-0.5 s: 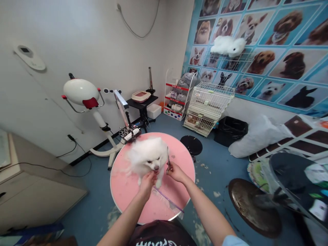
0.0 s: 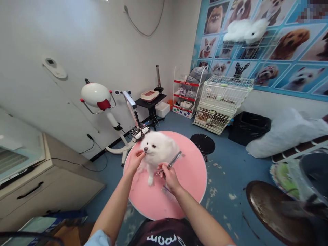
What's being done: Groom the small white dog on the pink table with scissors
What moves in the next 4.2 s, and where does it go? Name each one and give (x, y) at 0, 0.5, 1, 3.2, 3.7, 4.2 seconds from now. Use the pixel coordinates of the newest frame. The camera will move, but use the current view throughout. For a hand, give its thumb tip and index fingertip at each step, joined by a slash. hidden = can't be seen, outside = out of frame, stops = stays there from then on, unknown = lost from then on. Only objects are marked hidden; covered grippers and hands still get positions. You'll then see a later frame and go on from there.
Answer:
silver grooming scissors: (172, 163) (171, 163) (135, 174) (152, 169) (155, 171) (156, 172)
left hand: (148, 152)/(147, 154) (155, 160)/(162, 151) (160, 160)/(165, 158) (164, 164)/(166, 160) (163, 165)/(166, 163) (166, 162)/(170, 159)
right hand: (163, 165)/(160, 167) (163, 161)/(161, 161) (122, 172)/(130, 171) (146, 169)/(151, 170) (147, 172)/(155, 172) (150, 173)/(158, 170)

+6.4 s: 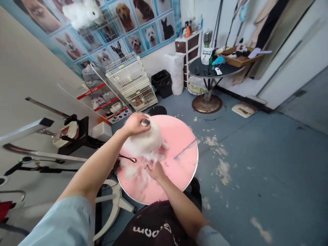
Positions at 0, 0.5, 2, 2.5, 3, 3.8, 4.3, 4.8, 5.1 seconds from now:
silver grooming scissors: (151, 163) (145, 160) (155, 156) (156, 155) (151, 157) (143, 160) (140, 161) (149, 154) (151, 151)
small fluffy white dog: (144, 139) (144, 140) (147, 136) (149, 135) (148, 135) (146, 138) (144, 142) (144, 140) (142, 140)
right hand: (147, 164)/(147, 157) (141, 163)/(143, 156) (153, 162)/(152, 155) (156, 160)/(154, 148) unknown

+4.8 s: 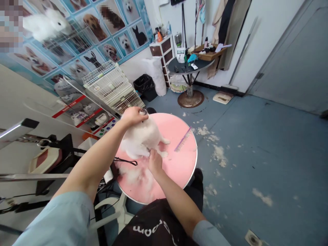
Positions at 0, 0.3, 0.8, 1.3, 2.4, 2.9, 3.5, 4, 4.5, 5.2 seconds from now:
silver grooming scissors: (149, 151) (150, 148) (153, 153) (150, 147) (154, 150) (154, 145) (155, 146) (156, 143) (157, 142) (155, 147)
right hand: (150, 157)/(150, 153) (153, 154)/(153, 152) (153, 154)/(154, 151) (153, 155)/(153, 151) (159, 152)/(157, 150) (160, 147)/(160, 146) (163, 146)/(162, 147) (160, 143)/(161, 143) (161, 143)/(161, 144) (160, 151)/(160, 149)

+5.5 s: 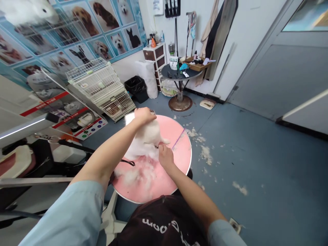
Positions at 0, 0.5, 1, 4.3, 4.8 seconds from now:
silver grooming scissors: (156, 146) (155, 143) (157, 144) (140, 158) (152, 157)
left hand: (154, 116)/(150, 116) (156, 116)/(152, 116) (155, 115)/(151, 114) (148, 116)/(140, 117) (152, 122)/(146, 122)
right hand: (161, 150)/(159, 149) (159, 151)/(160, 149) (160, 149)/(159, 147) (135, 162)/(138, 157) (146, 165)/(149, 160)

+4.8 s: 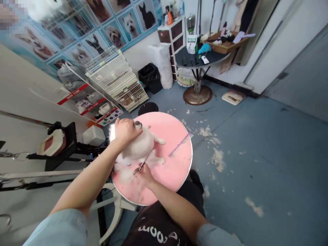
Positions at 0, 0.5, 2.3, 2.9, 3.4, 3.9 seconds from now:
silver grooming scissors: (143, 164) (179, 145) (167, 115) (171, 122) (173, 124) (180, 119)
purple metal comb: hidden (171, 146) (179, 105) stops
small fluffy white dog: (134, 143) (136, 140) (135, 133) (139, 134) stops
left hand: (140, 129)/(136, 127) (166, 152)/(170, 152) (138, 134)/(138, 135) (164, 125)/(164, 128) (172, 128)/(174, 129) (157, 149)/(156, 148)
right hand: (135, 172)/(139, 166) (184, 142)/(183, 145) (167, 118)/(173, 120) (176, 124)/(175, 121) (184, 124)/(175, 125) (188, 121)/(184, 120)

